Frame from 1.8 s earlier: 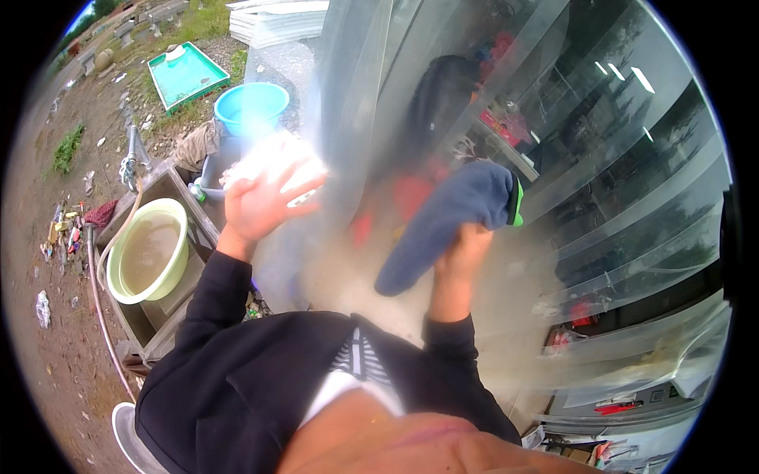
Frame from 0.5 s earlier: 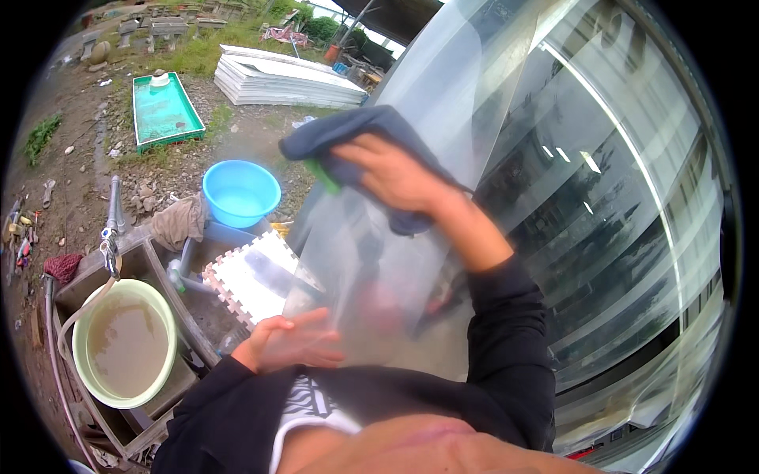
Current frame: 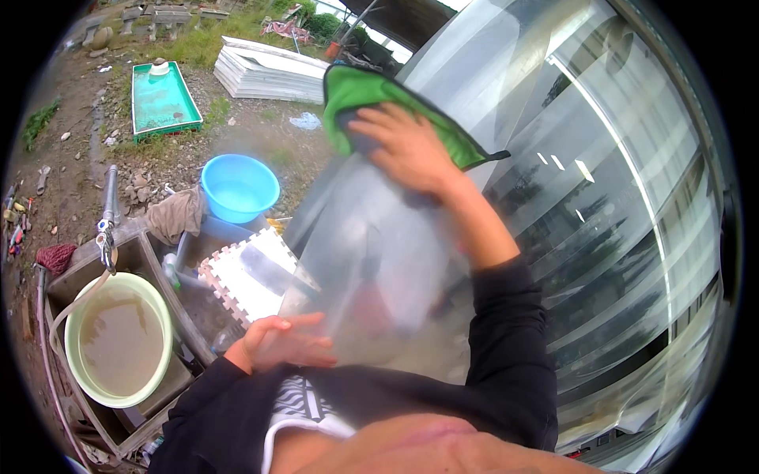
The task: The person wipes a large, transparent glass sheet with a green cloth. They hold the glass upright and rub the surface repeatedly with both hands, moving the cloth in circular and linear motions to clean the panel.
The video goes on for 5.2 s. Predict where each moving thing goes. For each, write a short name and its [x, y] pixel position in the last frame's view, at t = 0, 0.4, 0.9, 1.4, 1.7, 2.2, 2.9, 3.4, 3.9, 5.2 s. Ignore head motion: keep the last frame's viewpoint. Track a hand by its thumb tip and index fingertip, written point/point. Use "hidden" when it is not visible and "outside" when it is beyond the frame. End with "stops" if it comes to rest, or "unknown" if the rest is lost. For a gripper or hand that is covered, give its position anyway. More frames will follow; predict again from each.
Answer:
green and gray cloth: [385, 113] [488, 65] [410, 148] [531, 83] [388, 197] [512, 67] [491, 23] [488, 48] [517, 46] [409, 198]
transparent plastic curtain strip: [385, 225] [403, 215] [392, 231] [407, 197] [387, 155] [370, 155] [371, 138] [381, 151] [386, 155] [363, 246]
left hand: [286, 325]/[323, 318] [293, 329]/[329, 324] [290, 318]/[327, 319] [283, 312]/[312, 311] [280, 302]/[309, 302] [278, 300]/[302, 306] [280, 297]/[299, 306] [286, 295]/[304, 306] [280, 297]/[299, 309] [291, 285]/[308, 297]
right hand: [381, 142]/[366, 116] [468, 57]/[463, 37] [386, 174]/[369, 150] [499, 60]/[505, 41] [386, 223]/[365, 209] [483, 44]/[486, 26] [458, 14]/[455, 6] [469, 61]/[468, 48] [543, 56]/[524, 39] [468, 180]/[448, 167]

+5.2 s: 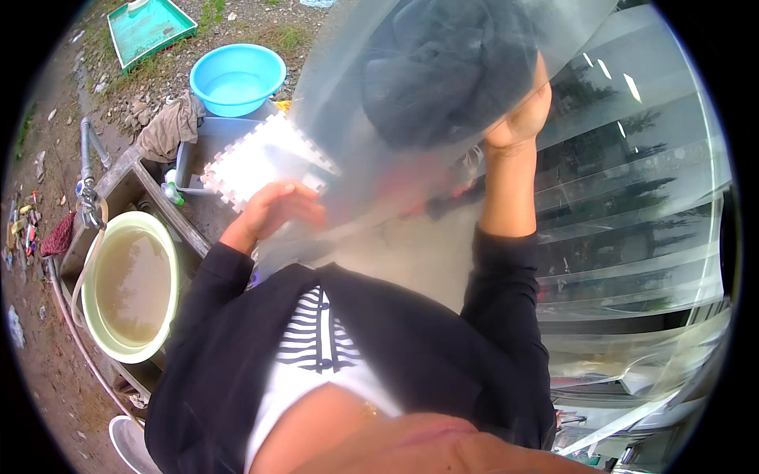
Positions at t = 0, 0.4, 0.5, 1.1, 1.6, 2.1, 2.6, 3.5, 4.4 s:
green and gray cloth: [448, 69] [359, 251] [380, 232] [458, 141] [434, 210] [400, 265] [502, 227] [412, 235] [441, 262]
transparent plastic curtain strip: [385, 130] [389, 166] [388, 172] [384, 174] [392, 175] [397, 180] [398, 200] [459, 151] [427, 163]
left hand: [294, 187]/[316, 198] [310, 197]/[334, 212] [316, 200]/[340, 216] [322, 203]/[342, 213] [339, 216]/[356, 225] [341, 213]/[360, 220] [374, 253]/[379, 231] [405, 248]/[414, 216] [388, 255]/[389, 221]
right hand: [539, 57]/[511, 32] [389, 239]/[361, 232] [428, 221]/[404, 208] [530, 104]/[514, 82] [457, 188]/[442, 174] [402, 258]/[398, 250] [485, 237]/[484, 218] [388, 255]/[393, 245] [450, 260]/[447, 243]

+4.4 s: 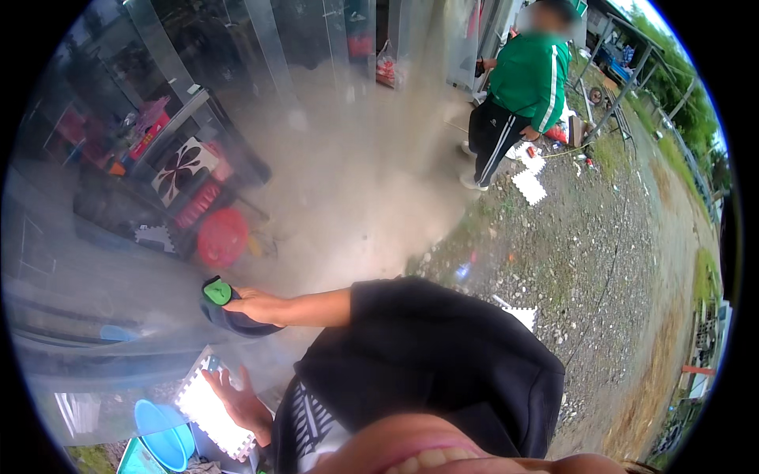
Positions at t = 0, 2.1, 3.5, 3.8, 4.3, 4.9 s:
green and gray cloth: [231, 308] [157, 385] [187, 392] [252, 382] [199, 455] [151, 413]
transparent plastic curtain strip: [142, 373] [203, 348] [199, 336] [189, 331] [187, 349] [157, 350]
left hand: [221, 399]/[204, 371] [103, 417]/[93, 387] [170, 372]/[162, 378] [253, 366]/[250, 372] [189, 465]/[177, 452] [160, 394]/[108, 405]
right hand: [223, 309]/[215, 296] [206, 331]/[209, 330] [198, 323]/[200, 323] [194, 314]/[195, 314] [195, 334]/[199, 333] [200, 340]/[204, 342]

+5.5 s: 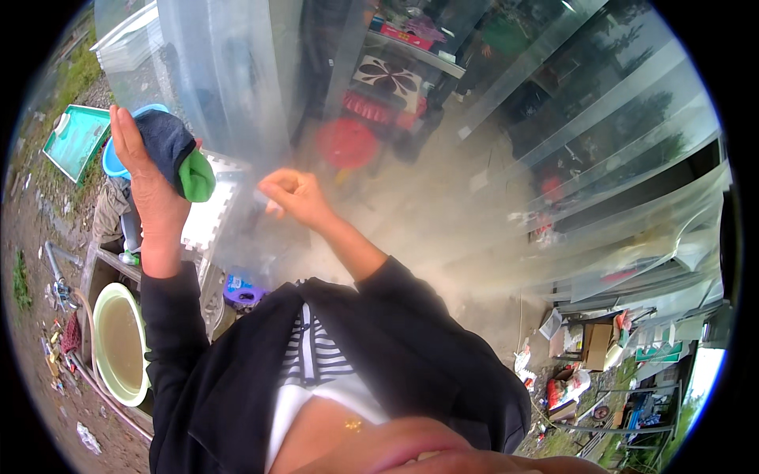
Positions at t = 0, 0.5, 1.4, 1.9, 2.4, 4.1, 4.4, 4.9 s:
green and gray cloth: [176, 154] [182, 138] [209, 156] [243, 226] [278, 276] [258, 357] [247, 351] [268, 333]
transparent plastic curtain strip: [225, 124] [237, 129] [249, 154] [240, 160] [256, 178] [205, 255] stops
left hand: [196, 138]/[124, 106] [202, 158]/[146, 91] [212, 143]/[213, 138] [245, 232]/[245, 225] [276, 282]/[275, 280] [263, 369]/[259, 334] [249, 352]/[247, 339] [265, 325]/[266, 319]
right hand: [265, 185]/[263, 189] [269, 184]/[266, 186] [275, 180]/[275, 181] [280, 172]/[279, 173] [283, 178]/[281, 177] [295, 317]/[294, 314] [285, 321]/[282, 318] [297, 335]/[297, 312]

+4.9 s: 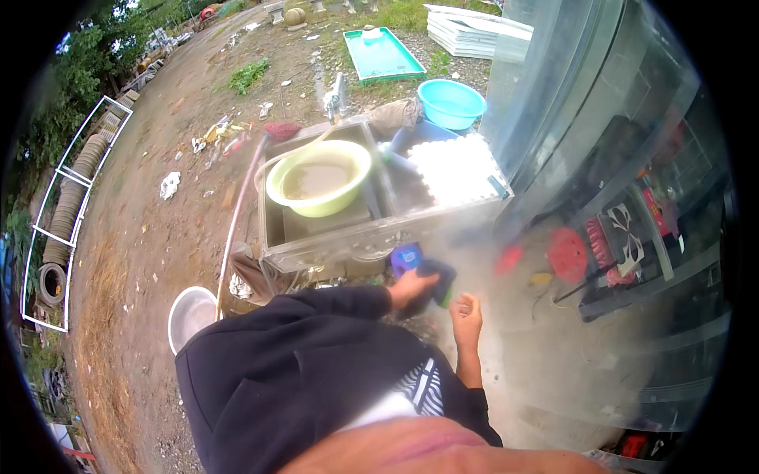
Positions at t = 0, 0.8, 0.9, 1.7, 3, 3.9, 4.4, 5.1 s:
green and gray cloth: [432, 284] [537, 320] [552, 318] [518, 193] [463, 201] [499, 200] [441, 308] [426, 336]
transparent plastic curtain strip: [528, 136] [465, 253] [463, 252] [454, 271] [445, 254] [478, 249] [470, 244] [467, 255]
left hand: [440, 277]/[441, 277] [440, 310]/[446, 310] [438, 310]/[444, 311] [404, 333]/[410, 337] [398, 298]/[400, 304] [413, 301]/[411, 308] [410, 296]/[408, 305] [400, 285]/[398, 292]
right hand: [449, 305]/[465, 296] [554, 320]/[559, 309] [556, 318]/[561, 307] [555, 176]/[553, 153] [494, 206]/[476, 194] [512, 202]/[497, 188] [453, 287]/[441, 281] [447, 326]/[438, 319]

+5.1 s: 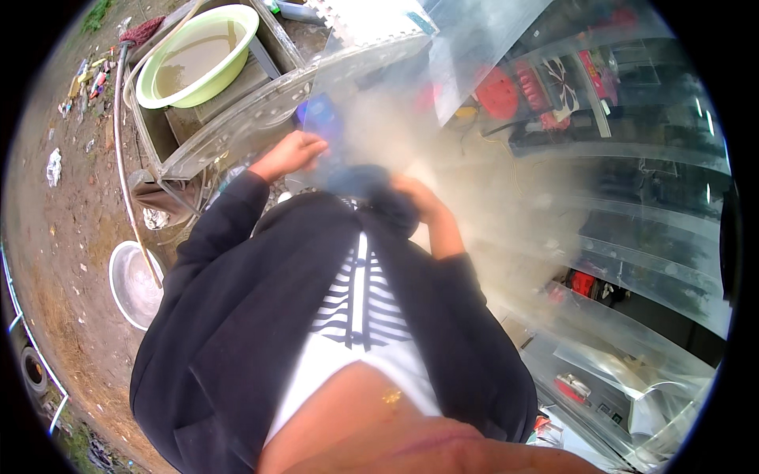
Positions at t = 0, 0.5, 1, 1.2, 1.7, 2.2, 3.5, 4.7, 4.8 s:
green and gray cloth: [374, 196] [397, 94] [445, 148] [442, 93] [420, 197] [384, 151] [457, 112] [424, 87] [433, 78]
transparent plastic curtain strip: [397, 95] [390, 104] [356, 99] [363, 105] [361, 105] [366, 102] [376, 132] [416, 106] [403, 105]
left hand: [326, 145]/[325, 153] [347, 144]/[350, 152] [323, 135]/[327, 145] [334, 131]/[337, 139] [330, 130]/[334, 140] [340, 122]/[344, 131] [327, 51]/[395, 64] [362, 56]/[406, 62] [368, 56]/[414, 63]
right hand: [395, 180]/[381, 173] [381, 125]/[387, 103] [474, 124]/[472, 118] [416, 118]/[420, 101] [433, 170]/[432, 168] [388, 154]/[390, 146] [458, 118]/[474, 81] [398, 108]/[405, 82] [427, 103]/[435, 82]

